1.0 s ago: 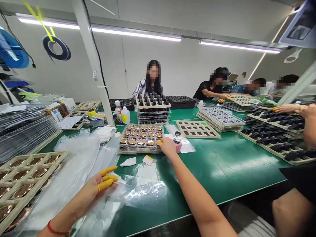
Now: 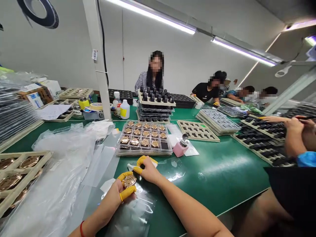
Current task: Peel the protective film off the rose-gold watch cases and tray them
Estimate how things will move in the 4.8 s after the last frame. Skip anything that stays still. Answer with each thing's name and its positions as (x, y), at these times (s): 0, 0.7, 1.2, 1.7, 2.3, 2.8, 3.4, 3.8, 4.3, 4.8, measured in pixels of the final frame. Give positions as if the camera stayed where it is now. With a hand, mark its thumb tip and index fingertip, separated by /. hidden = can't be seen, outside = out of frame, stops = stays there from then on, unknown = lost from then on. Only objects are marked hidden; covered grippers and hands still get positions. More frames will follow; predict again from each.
rose-gold watch case: (129, 181) (130, 182) (128, 182) (128, 181) (118, 171) (120, 172) (123, 175) (131, 182) stops
small white wiping cloth: (132, 167) (185, 141) (136, 179) (136, 178) (134, 161) stops
clear plastic film sheet: (134, 211) (135, 209) (125, 221) (128, 214) (123, 200) (125, 204) (125, 211) (128, 215) stops
left hand: (137, 185)/(135, 175) (137, 191)/(133, 174) (134, 189)/(133, 173) (134, 187)/(134, 173) (124, 174)/(118, 162) (126, 176)/(121, 163) (129, 180)/(126, 167) (135, 189)/(135, 174) stops
right hand: (137, 167)/(139, 167) (185, 143)/(183, 143) (135, 181)/(131, 181) (134, 184)/(127, 185) (136, 181)/(135, 170) (139, 174)/(134, 171) (140, 177)/(141, 180) (132, 178)/(133, 182) stops

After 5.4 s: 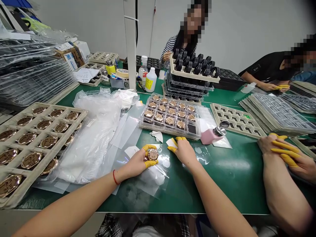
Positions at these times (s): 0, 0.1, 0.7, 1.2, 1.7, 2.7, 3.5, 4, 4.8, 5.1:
rose-gold watch case: (153, 154) (153, 154) (152, 155) (152, 155) (152, 153) hidden (195, 128) stops
rose-gold watch case: (181, 124) (181, 124) (181, 124) (181, 124) (181, 124) (181, 124) (151, 152) (149, 149) (147, 147) (147, 147)
small white wiping cloth: (157, 136) (157, 136) (157, 136) (157, 136) (157, 136) (157, 136) (157, 138) (149, 154) (155, 140) (155, 140)
small white and yellow card: (171, 143) (171, 142) (157, 151) (157, 152) (165, 149) (173, 146) stops
left hand: (158, 162)/(158, 149) (158, 162)/(157, 149) (158, 161)/(159, 149) (160, 161)/(160, 152) (157, 161)/(157, 147) (156, 160)/(157, 163) (155, 159)/(153, 145) (155, 160)/(154, 146) (152, 154)/(150, 141) (152, 153)/(149, 140)
right hand: (170, 146)/(174, 143) (170, 145)/(172, 144) (159, 152)/(156, 153) (163, 157)/(153, 157) (168, 148)/(165, 144) (182, 123)/(183, 124) (160, 139)/(158, 140) (151, 154)/(147, 155) (154, 157)/(154, 154) (156, 155)/(154, 150)

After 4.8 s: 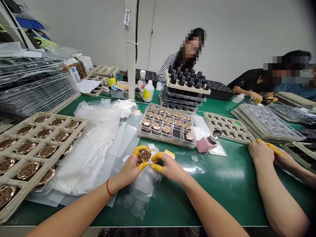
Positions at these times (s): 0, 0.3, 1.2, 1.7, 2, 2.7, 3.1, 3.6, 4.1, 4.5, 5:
rose-gold watch case: (145, 155) (145, 155) (149, 160) (149, 162) (150, 161) (150, 162) (151, 162) (149, 164) stops
small white and yellow card: (170, 155) (170, 155) (170, 155) (170, 155) (170, 155) (168, 155) (160, 159) (155, 158) (155, 162) (157, 166) (164, 156)
clear plastic film sheet: (140, 189) (142, 188) (146, 189) (146, 190) (146, 190) (146, 193) (143, 194) (142, 195) (140, 198) stops
left hand: (150, 162)/(148, 149) (150, 161)/(147, 148) (152, 168)/(152, 154) (152, 170)/(153, 155) (152, 170)/(154, 155) (154, 169)/(153, 156) (154, 170)/(154, 157) (154, 169)/(155, 159) (157, 172)/(158, 164) (155, 172)/(156, 161) (155, 173)/(155, 157)
right hand: (152, 165)/(151, 162) (154, 164)/(152, 158) (153, 159)/(155, 164) (152, 161)/(157, 165) (152, 160)/(156, 165) (172, 160)/(171, 155) (163, 160)/(161, 159) (158, 160)/(155, 161) (160, 169)/(151, 168) (159, 168)/(155, 168) (165, 155)/(163, 151)

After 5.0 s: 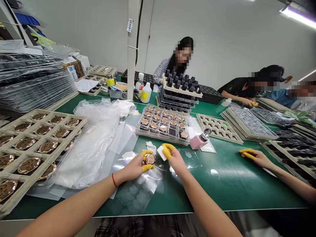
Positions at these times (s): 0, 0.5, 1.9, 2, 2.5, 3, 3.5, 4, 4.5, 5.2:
rose-gold watch case: (150, 159) (160, 144) (173, 132) stops
rose-gold watch case: (163, 128) (163, 128) (149, 157) (149, 160) (145, 156) (147, 156) (141, 147) (144, 152) (148, 156) (148, 157)
small white wiping cloth: (151, 146) (151, 146) (151, 146) (151, 146) (150, 158) (152, 153) (151, 147) stops
small white and yellow card: (162, 152) hidden (171, 152) stops
clear plastic film sheet: (138, 188) (139, 188) (142, 188) (142, 189) (140, 186) (142, 184) (141, 175) (142, 177) (142, 184) (142, 184)
left hand: (154, 166)/(154, 153) (153, 164)/(154, 150) (155, 166)/(155, 150) (155, 167)/(155, 152) (153, 162)/(151, 151) (152, 161)/(150, 150) (146, 152)/(142, 140) (149, 156)/(147, 144) (151, 162)/(151, 149) (152, 163)/(152, 151)
right hand: (163, 150)/(161, 147) (162, 142)/(160, 137) (149, 158)/(147, 146) (150, 155)/(147, 148) (150, 158)/(149, 159) (151, 152)/(149, 152) (154, 156)/(151, 147) (160, 154)/(160, 156) (155, 152)/(155, 156) (152, 154)/(152, 157)

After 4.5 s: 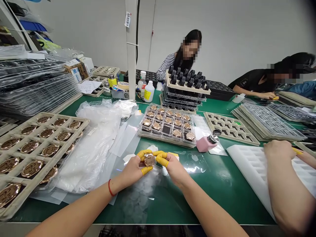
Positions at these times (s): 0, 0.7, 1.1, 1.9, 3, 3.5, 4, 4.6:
small white and yellow card: (175, 157) (175, 157) (175, 157) (155, 159) (156, 160) (153, 159) (155, 162) (169, 159)
right hand: (156, 157)/(157, 161) (153, 160)/(153, 162) (156, 158)/(156, 159) (156, 161)/(153, 160) (162, 161)/(157, 160) (155, 160)/(153, 161) (158, 162)/(155, 160) (170, 156)/(168, 151)

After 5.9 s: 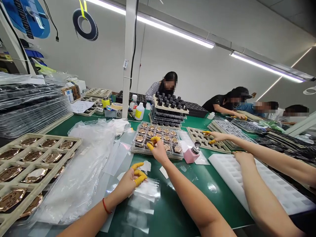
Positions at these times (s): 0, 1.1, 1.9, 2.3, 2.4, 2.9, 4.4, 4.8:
rose-gold watch case: (150, 143) (143, 175) (141, 170) (140, 168) (142, 170) (143, 172) stops
right hand: (148, 144)/(149, 142) (146, 173)/(143, 175) (153, 163)/(152, 158) (149, 172)/(148, 174) (150, 171)/(149, 173) (151, 175)/(150, 176) (152, 168)/(152, 168) (164, 171)/(166, 172)

